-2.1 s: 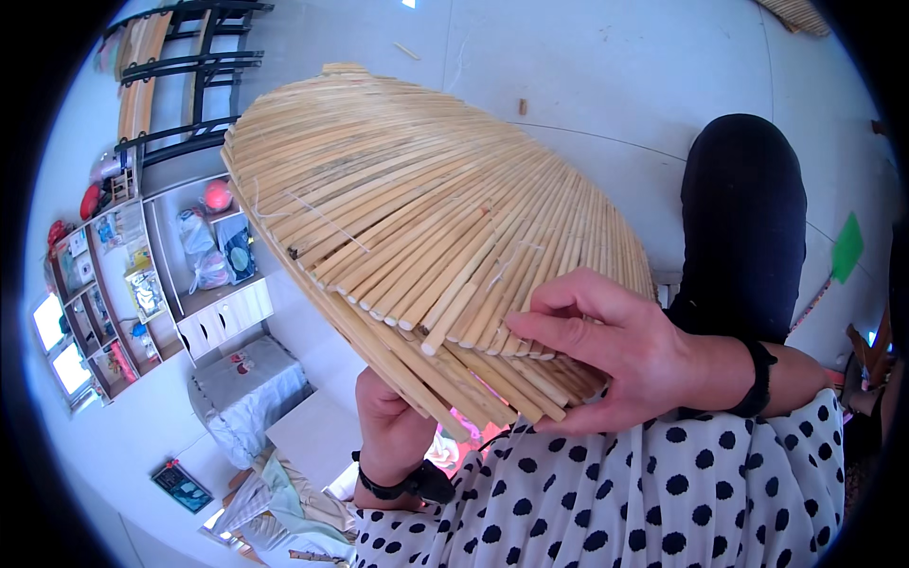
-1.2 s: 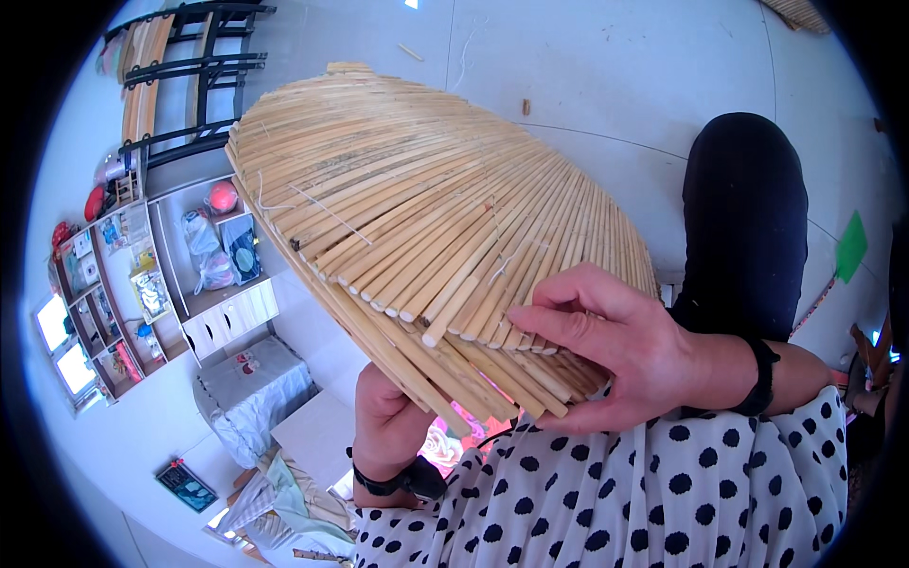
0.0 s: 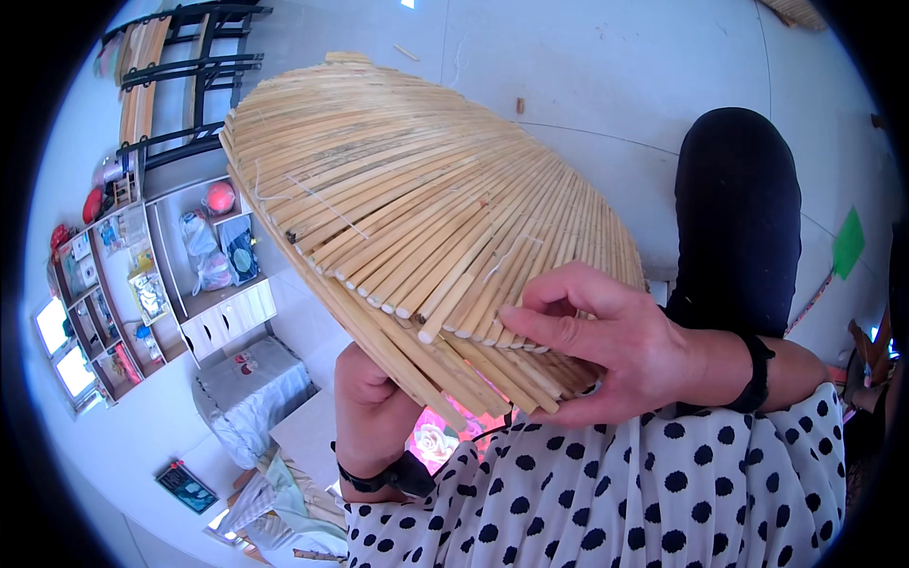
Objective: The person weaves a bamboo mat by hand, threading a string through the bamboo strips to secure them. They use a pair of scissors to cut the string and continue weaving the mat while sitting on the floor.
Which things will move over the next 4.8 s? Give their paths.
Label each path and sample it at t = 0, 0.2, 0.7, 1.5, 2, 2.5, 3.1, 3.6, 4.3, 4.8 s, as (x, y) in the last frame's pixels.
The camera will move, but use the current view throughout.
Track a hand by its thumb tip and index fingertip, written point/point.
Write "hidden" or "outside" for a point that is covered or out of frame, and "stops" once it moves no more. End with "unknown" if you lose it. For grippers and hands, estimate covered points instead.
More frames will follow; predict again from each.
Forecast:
left hand: (437, 365)/(448, 350) (441, 361)/(448, 343) (429, 363)/(443, 345) (440, 371)/(446, 347) (449, 366)/(452, 339) (431, 382)/(441, 342) (440, 387)/(452, 363) (439, 385)/(449, 366) (446, 374)/(453, 357) (479, 359)/(472, 318)
right hand: (543, 406)/(508, 317) (544, 406)/(509, 312) (543, 404)/(510, 309) (549, 403)/(499, 345) (551, 401)/(499, 348) (556, 404)/(528, 335) (556, 396)/(505, 340) (551, 390)/(512, 341) (551, 385)/(502, 329) (548, 380)/(505, 327)

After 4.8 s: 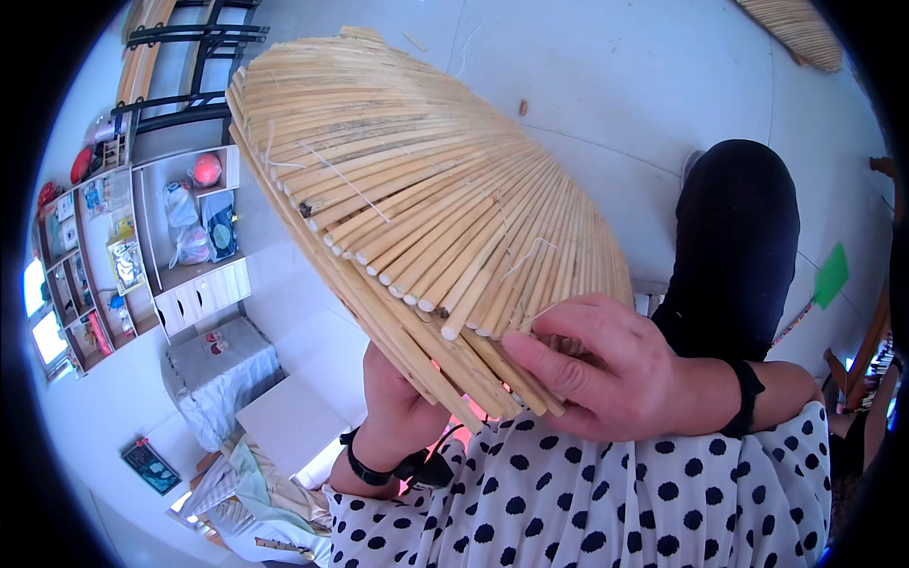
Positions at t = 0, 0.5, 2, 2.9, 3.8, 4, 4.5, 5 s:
round woven bamboo mat: (435, 209) (424, 224) (700, 100) (638, 86) (610, 53) (614, 49) (655, 64) (733, 95)
needle with white string: hidden hidden hidden (716, 271) (724, 262) (728, 261) (748, 158) (602, 54)
left hand: (475, 366)/(472, 323) (326, 275)/(329, 203) (697, 269)/(686, 188) (693, 352)/(720, 320) (694, 326)/(713, 313) (694, 330)/(707, 311) (737, 174)/(741, 140) (565, 60)/(581, 64)
right hand: (544, 393)/(511, 337) (557, 368)/(525, 315) (734, 200)/(795, 132) (749, 252)/(783, 232) (762, 181)/(793, 217) (773, 180)/(797, 220) (781, 171)/(798, 178) (844, 193)/(853, 197)

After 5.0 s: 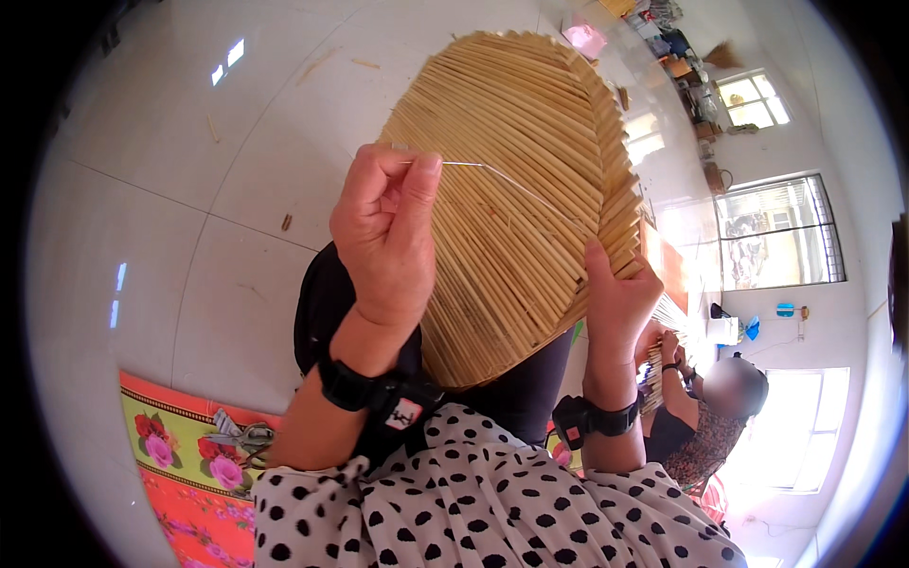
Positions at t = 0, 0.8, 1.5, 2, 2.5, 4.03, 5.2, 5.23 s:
round woven bamboo mat: (504, 199) (497, 179) (491, 187) (491, 185) (499, 182) (492, 181) (499, 189) (499, 189)
needle with white string: (457, 163) (537, 242) (333, 162) (540, 247) (528, 227) (503, 229) (529, 259) (527, 256)
left hand: (432, 163)/(437, 168) (529, 246)/(522, 241) (319, 171)/(313, 164) (526, 260)/(523, 242) (517, 223)/(513, 233) (475, 237)/(495, 228) (504, 268)/(510, 257) (504, 267)/(510, 255)
right hand: (590, 240)/(595, 242) (570, 253)/(579, 246) (561, 258)/(570, 253) (558, 258)/(568, 252) (569, 262)/(578, 256) (554, 266)/(565, 251) (556, 281)/(572, 270) (556, 280)/(572, 270)

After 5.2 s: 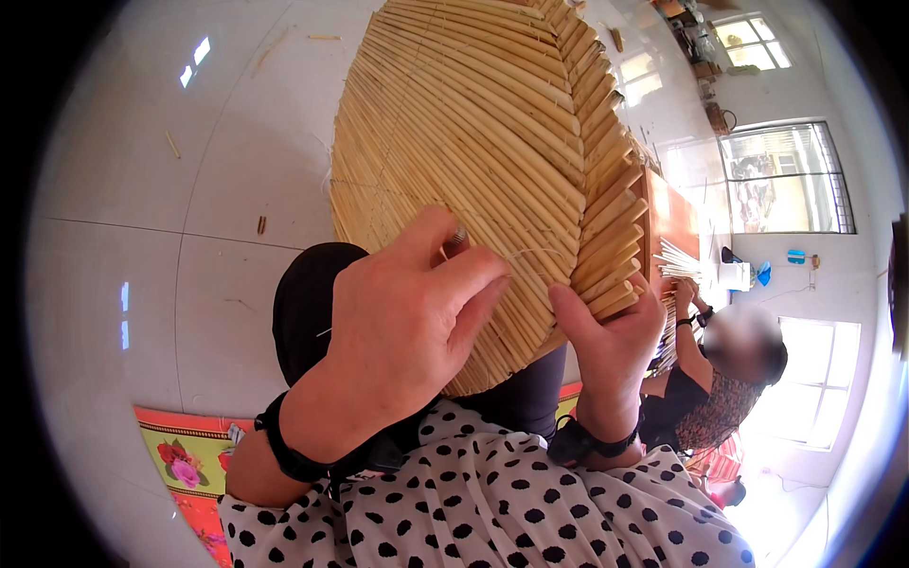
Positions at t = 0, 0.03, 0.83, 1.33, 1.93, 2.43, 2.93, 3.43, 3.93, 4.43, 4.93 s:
round woven bamboo mat: (473, 173) (473, 173) (472, 175) (470, 177) (468, 175) (467, 175) (466, 174) (458, 166) (329, 201) (284, 244) (308, 242)
needle with white string: (514, 270) (511, 267) (538, 269) (534, 271) (532, 273) (531, 273) (529, 272) (504, 283) hidden hidden hidden
left hand: (485, 282)/(489, 272) (484, 281)/(489, 269) (489, 292)/(514, 268) (482, 300)/(508, 272) (481, 297)/(507, 270) (477, 297)/(509, 269) (478, 295)/(505, 270) (450, 310)/(474, 284) (275, 347)/(283, 323) (211, 426)/(203, 401) (275, 415)/(281, 386)
right hand: (553, 286)/(572, 266) (553, 285)/(572, 266) (551, 286)/(569, 270) (550, 287)/(567, 272) (547, 288)/(563, 272) (546, 288)/(563, 270) (545, 287)/(563, 269) (511, 301)/(540, 298) (434, 439)/(403, 325) (418, 440)/(387, 401) (431, 430)/(416, 372)

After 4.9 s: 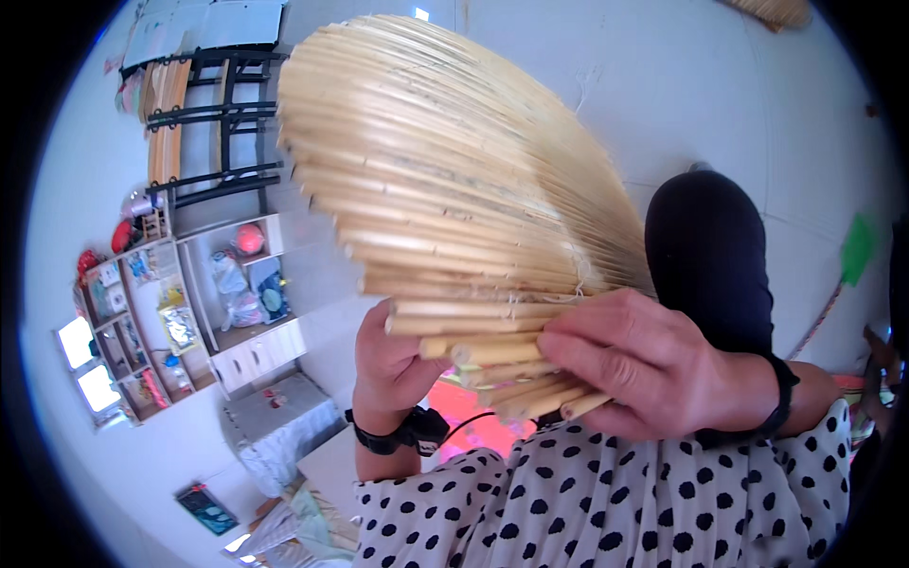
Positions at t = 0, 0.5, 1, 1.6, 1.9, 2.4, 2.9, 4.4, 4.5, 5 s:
round woven bamboo mat: (462, 210) (553, 114) (566, 85) (558, 85) (554, 79) (543, 90) (485, 183) (481, 229) stops
needle with white string: hidden (615, 223) (651, 204) (649, 196) (646, 187) (615, 218) hidden hidden hidden hidden
left hand: (459, 338)/(463, 317) (555, 246)/(589, 219) (580, 222)/(620, 199) (583, 210)/(625, 186) (571, 205)/(617, 176) (552, 229)/(585, 210) (504, 306)/(522, 281) unknown
right hand: (573, 389)/(548, 333) (654, 276)/(665, 199) (686, 261)/(699, 188) (700, 248)/(713, 182) (698, 244)/(708, 184) (668, 267)/(673, 208) (592, 336)/(608, 295) (589, 384)/(569, 347) (588, 383)/(568, 345) (585, 372)/(565, 320)

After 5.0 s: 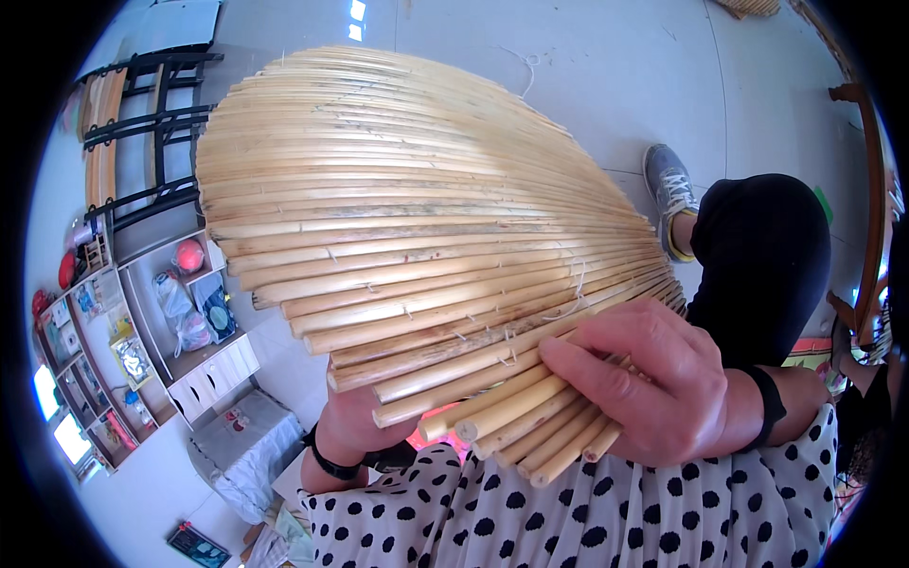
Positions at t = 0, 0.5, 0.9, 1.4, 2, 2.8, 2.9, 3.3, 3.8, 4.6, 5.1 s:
round woven bamboo mat: (447, 234) (426, 222) (494, 129) (500, 95) (542, 76) (583, 54) (585, 56) (576, 56) (562, 55) (572, 62) (570, 64)
needle with white string: hidden hidden (586, 252) (614, 217) (459, 198) (695, 143) (693, 151) (673, 146) (643, 122) (678, 187) (676, 192)
left hand: (433, 391)/(440, 351) (446, 355)/(461, 324) (533, 279)/(544, 257) (569, 242)/(573, 231) (439, 216)/(440, 215) (674, 155)/(663, 133) (667, 159)/(660, 141) (654, 146)/(645, 138) (602, 138)/(588, 122) (644, 212)/(647, 197) (644, 215)/(647, 201)
right hand: (584, 387)/(564, 340) (579, 374)/(573, 321) (622, 288)/(651, 237) (630, 247)/(666, 213) (682, 161)/(716, 152) (721, 165)/(740, 152) (721, 172)/(742, 168) (709, 187)/(740, 208) (702, 185)/(733, 196) (715, 185)/(737, 166) (712, 185)/(737, 181)

